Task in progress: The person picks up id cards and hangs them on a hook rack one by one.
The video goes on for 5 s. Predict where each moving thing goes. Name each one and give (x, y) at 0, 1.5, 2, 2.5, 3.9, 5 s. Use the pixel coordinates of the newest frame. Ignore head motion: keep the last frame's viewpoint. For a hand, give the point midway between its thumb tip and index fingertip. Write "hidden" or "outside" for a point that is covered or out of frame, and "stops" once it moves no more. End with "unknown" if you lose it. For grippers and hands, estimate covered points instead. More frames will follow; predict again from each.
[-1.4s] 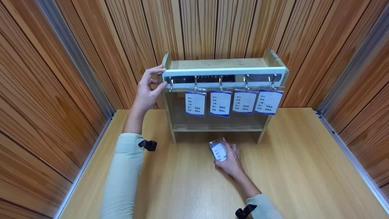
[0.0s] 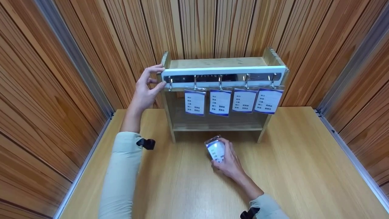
white and blue ID card in clear sleeve: (216, 150) (193, 141) (186, 133) (183, 121) (172, 105) (172, 105)
right hand: (218, 150) (195, 140) (187, 131) (183, 121) (172, 103) (172, 103)

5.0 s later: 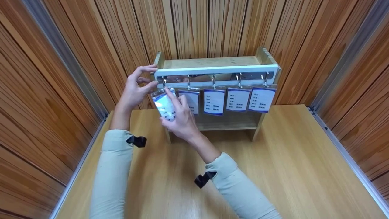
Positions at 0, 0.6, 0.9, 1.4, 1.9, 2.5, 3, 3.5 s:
right hand: (166, 103) (165, 104) (165, 104) (166, 103) (169, 104) (171, 108) (175, 114) (185, 126)

